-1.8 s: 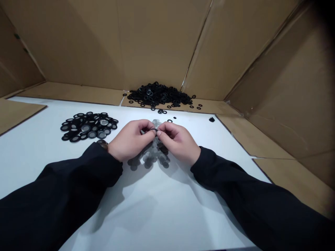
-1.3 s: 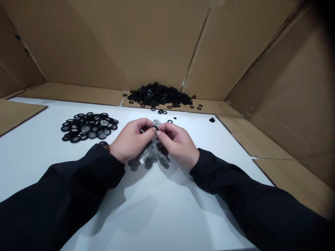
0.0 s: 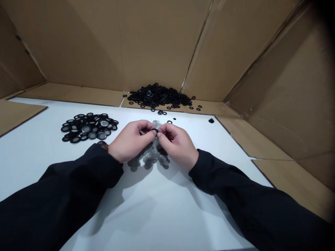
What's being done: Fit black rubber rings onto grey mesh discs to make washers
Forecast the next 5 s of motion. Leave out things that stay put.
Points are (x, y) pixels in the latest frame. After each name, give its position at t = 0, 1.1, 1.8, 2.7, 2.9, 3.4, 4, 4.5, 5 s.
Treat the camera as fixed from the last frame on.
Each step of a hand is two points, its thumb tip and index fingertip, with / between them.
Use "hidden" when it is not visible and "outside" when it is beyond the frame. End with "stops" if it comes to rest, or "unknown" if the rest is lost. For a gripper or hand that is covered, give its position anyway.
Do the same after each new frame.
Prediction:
black rubber ring with mesh disc: (156, 132) (156, 134) (156, 134) (117, 112) hidden hidden hidden hidden hidden
black rubber ring: hidden hidden hidden hidden hidden (152, 118) (147, 128) (149, 132) (153, 132)
left hand: (159, 132)/(157, 135) (158, 136)/(157, 138) (157, 134)/(159, 137) (124, 114)/(124, 116) (101, 107)/(104, 111) (129, 114)/(131, 118) (151, 128)/(148, 133) (151, 132)/(150, 137) (154, 133)/(153, 139)
right hand: (159, 134)/(160, 137) (161, 135)/(160, 138) (160, 140)/(152, 130) (161, 114)/(157, 111) (160, 111)/(158, 107) (154, 122)/(154, 115) (158, 138)/(154, 131) (155, 133)/(155, 132) (155, 132)/(156, 132)

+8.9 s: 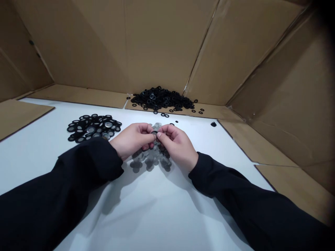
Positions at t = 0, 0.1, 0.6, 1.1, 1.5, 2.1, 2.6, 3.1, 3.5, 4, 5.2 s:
left hand: (157, 139)/(155, 138) (157, 139)/(154, 139) (158, 135)/(155, 136) (159, 132)/(156, 136) (155, 139)/(155, 140) (160, 135)/(157, 138) (160, 134)/(157, 138) (160, 136)/(157, 141) (161, 132)/(158, 135) (160, 137)/(155, 142) (161, 137)/(160, 142)
right hand: (157, 133)/(158, 135) (157, 133)/(158, 135) (156, 134)/(158, 134) (156, 131)/(158, 134) (157, 135)/(159, 137) (157, 135)/(159, 137) (159, 132)/(161, 135) (159, 133)/(160, 136) (158, 132)/(160, 134) (158, 134)/(159, 136) (158, 142)/(159, 133)

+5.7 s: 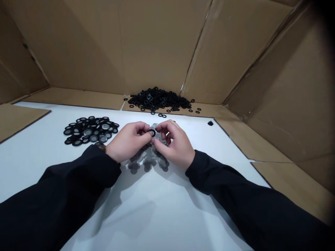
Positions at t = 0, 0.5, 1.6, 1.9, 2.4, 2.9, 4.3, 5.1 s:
left hand: (156, 135)/(154, 138) (155, 135)/(153, 138) (153, 132)/(151, 136) (154, 129)/(152, 134) (155, 128)/(152, 133) (154, 130)/(150, 137) (158, 137)/(157, 143) (114, 117)/(114, 121)
right hand: (155, 140)/(156, 134) (158, 133)/(158, 135) (156, 130)/(158, 134) (156, 131)/(158, 135) (155, 132)/(158, 135) (155, 133)/(159, 136) (155, 143)/(153, 132) (162, 116)/(161, 112)

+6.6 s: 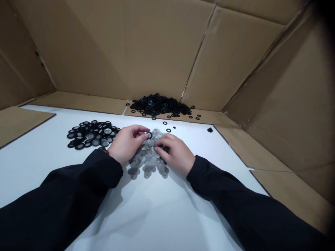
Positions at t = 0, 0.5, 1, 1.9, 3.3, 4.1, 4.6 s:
black rubber ring: (149, 135) (153, 137) (155, 139) (154, 139) (155, 140) (155, 139) (156, 138)
left hand: (152, 134)/(151, 132) (155, 138)/(153, 137) (157, 140)/(156, 142) (156, 139)/(155, 145) (157, 142)/(154, 147) (158, 140)/(154, 144) (159, 138)/(155, 144)
right hand: (157, 148)/(155, 148) (158, 140)/(158, 144) stops

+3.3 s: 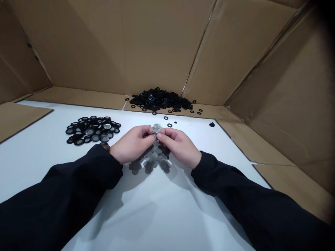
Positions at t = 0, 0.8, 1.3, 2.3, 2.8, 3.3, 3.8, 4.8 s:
left hand: (158, 137)/(156, 142) (159, 135)/(155, 139) (160, 133)/(156, 139) (161, 130)/(157, 135) (161, 133)/(158, 138) (161, 133)/(157, 138) (161, 133)/(157, 138) (161, 138)/(159, 143)
right hand: (156, 134)/(158, 141) (157, 134)/(158, 138) (158, 135)/(159, 140) (157, 134)/(158, 138) (159, 134)/(161, 140) (160, 134)/(160, 137) (160, 138)/(160, 134) (159, 143)/(153, 132)

